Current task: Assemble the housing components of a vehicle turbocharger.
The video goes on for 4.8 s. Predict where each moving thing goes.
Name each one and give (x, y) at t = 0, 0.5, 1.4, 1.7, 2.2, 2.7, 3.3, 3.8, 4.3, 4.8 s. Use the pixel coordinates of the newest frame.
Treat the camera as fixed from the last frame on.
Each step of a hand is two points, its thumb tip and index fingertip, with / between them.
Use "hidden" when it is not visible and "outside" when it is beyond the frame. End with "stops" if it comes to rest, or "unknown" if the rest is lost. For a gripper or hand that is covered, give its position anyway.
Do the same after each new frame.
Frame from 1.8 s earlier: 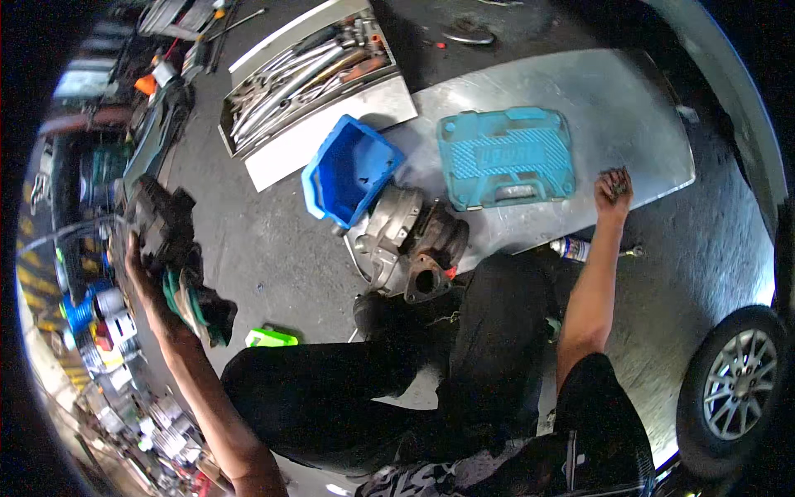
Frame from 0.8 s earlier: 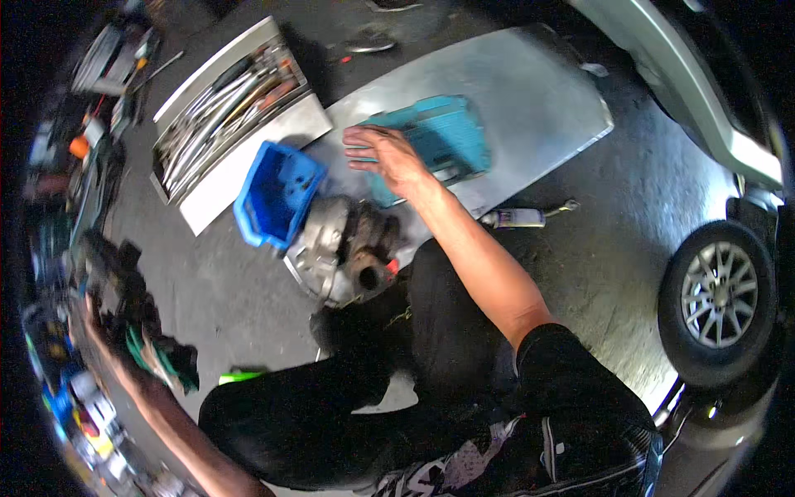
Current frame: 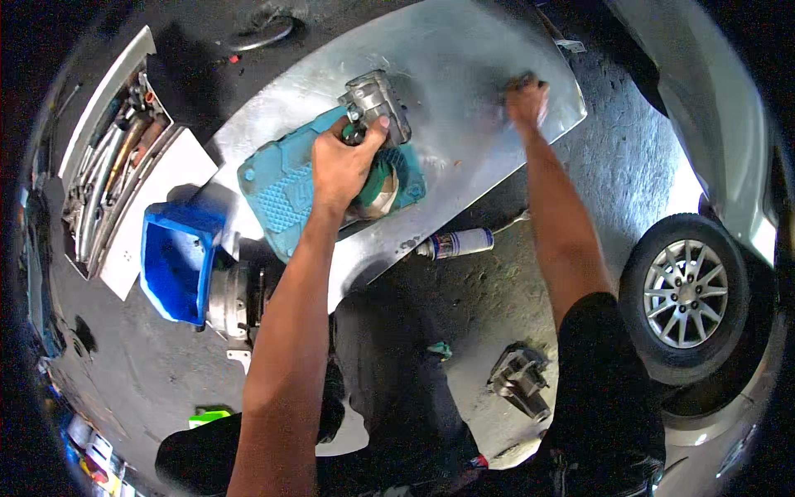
green and white rag: (376, 189) (380, 196) (389, 191) (388, 196) (373, 200) (388, 196) (381, 195) (384, 193) (382, 185) (107, 440)
dark bent metal bracket: (569, 45) hidden hidden hidden (580, 67) (591, 72) (594, 87) (603, 134) (523, 229) (183, 264)
left hand: (387, 119)/(374, 125) (395, 142)/(365, 130) (401, 147)/(366, 134) (407, 146)/(369, 134) (392, 148)/(362, 131) (402, 148)/(366, 130) (395, 144)/(365, 132) (398, 145)/(367, 131) (365, 110)/(355, 129) unknown
right hand: (512, 87)/(530, 81) (552, 49)/(548, 39) (560, 53)/(562, 41) (559, 71)/(562, 57) (587, 95)/(590, 83) (571, 94)/(573, 90) (587, 101)/(593, 100) (596, 137)/(597, 148) (527, 252)/(522, 236) (210, 323)/(199, 316)

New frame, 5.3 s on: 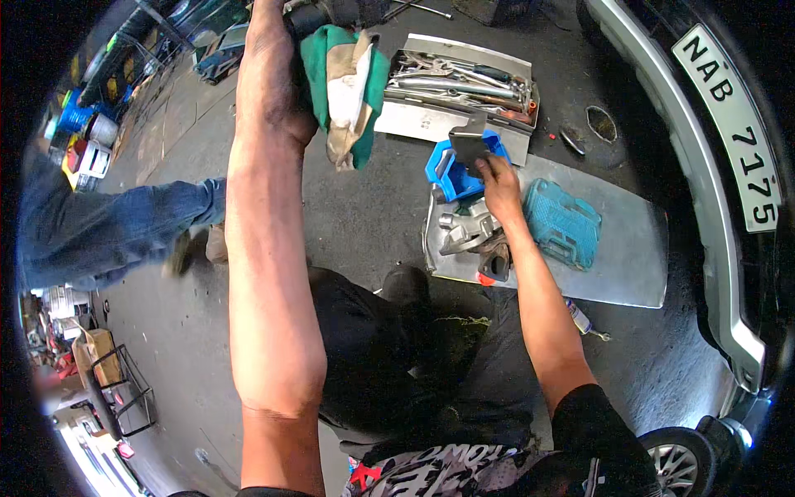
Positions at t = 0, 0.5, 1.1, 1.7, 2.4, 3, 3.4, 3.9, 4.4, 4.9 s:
grey and black turbo actuator: (335, 10) outside outside outside (367, 28) (382, 268) (383, 255) (390, 267) stops
green and white rag: (344, 93) (333, 81) (301, 81) (278, 47) (249, 142) (353, 296) (356, 295) (359, 294) (359, 286) (355, 282)
dark bent metal bracket: (470, 142) (473, 165) (375, 203) (386, 195) stops
blue plastic container: (462, 170) (474, 166) (382, 192) stops
left hand: outside outside outside outside (301, 21)/outside (382, 272)/(365, 271) (387, 271)/(363, 256) (390, 268)/(366, 255) (382, 256)/(374, 250) (363, 255)/(358, 248)
right hand: (481, 165)/(483, 162) (511, 161)/(527, 159) (405, 169)/(406, 172) (590, 351)/(590, 350) (583, 284)/(585, 275) (529, 247)/(533, 248) (520, 245)/(502, 250) stops

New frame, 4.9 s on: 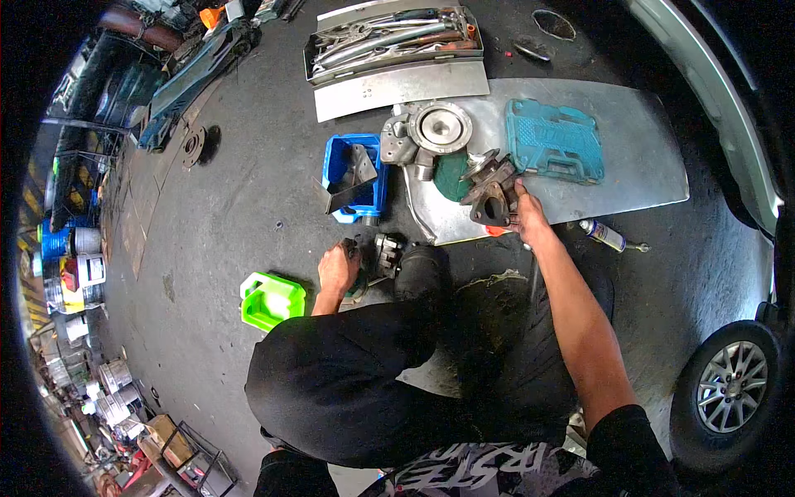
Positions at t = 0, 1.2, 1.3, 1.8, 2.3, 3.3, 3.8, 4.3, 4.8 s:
green and white rag: (358, 283) (344, 246) stops
silver compressor housing: (430, 133) (430, 133) (430, 133) (434, 129) (456, 135) (456, 146) (446, 141) (433, 128) (438, 131)
left hand: (356, 252)/(350, 247) (329, 126)/(328, 129) (368, 98)/(357, 101) (406, 129)/(392, 129) (442, 121)/(423, 123) (441, 117)/(442, 131) (428, 107)/(431, 126) (437, 113)/(423, 120) (495, 181)/(477, 202)
right hand: (519, 178)/(504, 193) (518, 179)/(495, 184) (519, 179)/(493, 186) (515, 180)/(492, 197) (518, 179)/(498, 183) (516, 178)/(497, 177) stops

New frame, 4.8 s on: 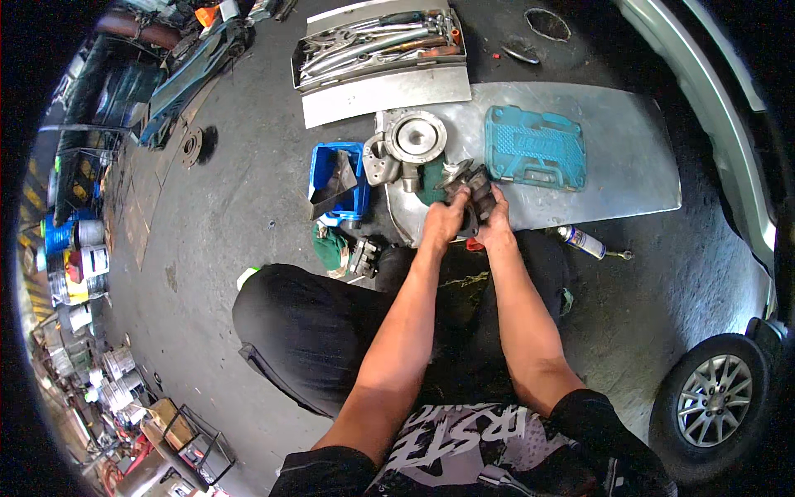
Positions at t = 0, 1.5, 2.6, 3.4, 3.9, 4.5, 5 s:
turbocharger core with rusty turbine housing: (470, 190) (524, 224) (535, 239) (529, 244) (544, 263) (541, 262) (536, 254)
left hand: (468, 191)/(453, 208) (498, 234)/(498, 239) (528, 250)/(513, 234) (527, 282)/(528, 259) (557, 323)/(546, 257) (561, 315)/(551, 247) (573, 303)/(547, 237)
right hand: (492, 181)/(472, 180) (566, 230)/(541, 201) (578, 243)/(559, 213) (569, 237)/(549, 210) (571, 236)/(546, 206) (578, 242)/(554, 208) (568, 237)/(544, 203)

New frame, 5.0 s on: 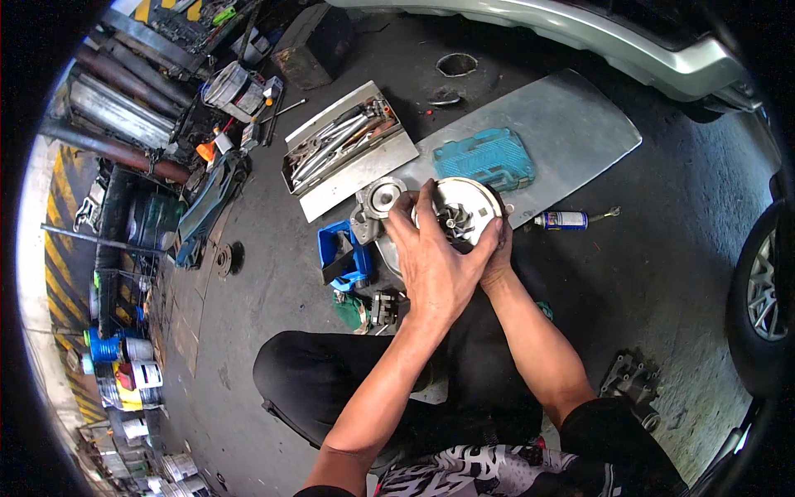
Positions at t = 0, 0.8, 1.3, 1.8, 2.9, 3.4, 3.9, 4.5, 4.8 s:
turbocharger core with rusty turbine housing: (463, 219) (463, 219) (463, 222) (463, 224) (470, 223) (471, 220) (471, 223) (488, 207) (486, 216)
left hand: (491, 228)/(426, 186) (488, 217)/(423, 190) (487, 222)/(422, 193) (483, 222)/(425, 192) (489, 218)/(447, 190) (490, 218)/(432, 191) (489, 222)/(435, 196) (491, 213)/(443, 189) (489, 211)/(443, 190)

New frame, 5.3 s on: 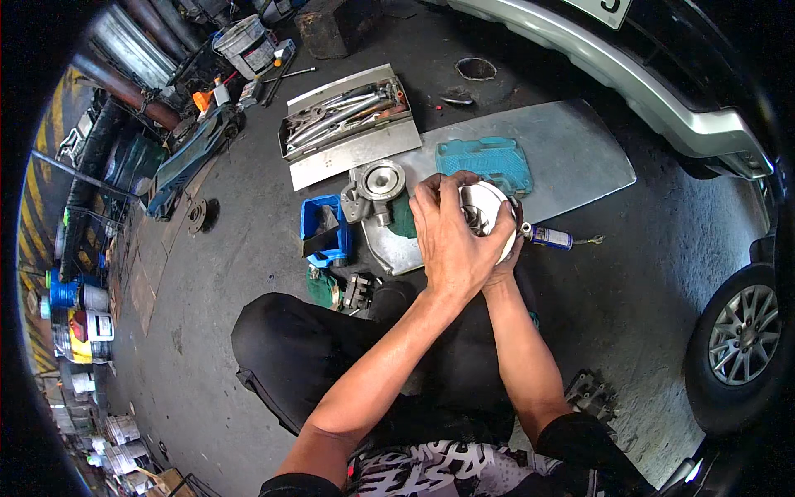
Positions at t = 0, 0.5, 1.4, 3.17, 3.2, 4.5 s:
turbocharger core with rusty turbine housing: (486, 219) (487, 222) (486, 219) (470, 212) (469, 212) (482, 209)
left hand: (502, 210)/(466, 178) (503, 211)/(477, 185) (501, 208)/(460, 173) (478, 192)/(437, 166) (477, 193)/(437, 167) (473, 183)/(445, 165)

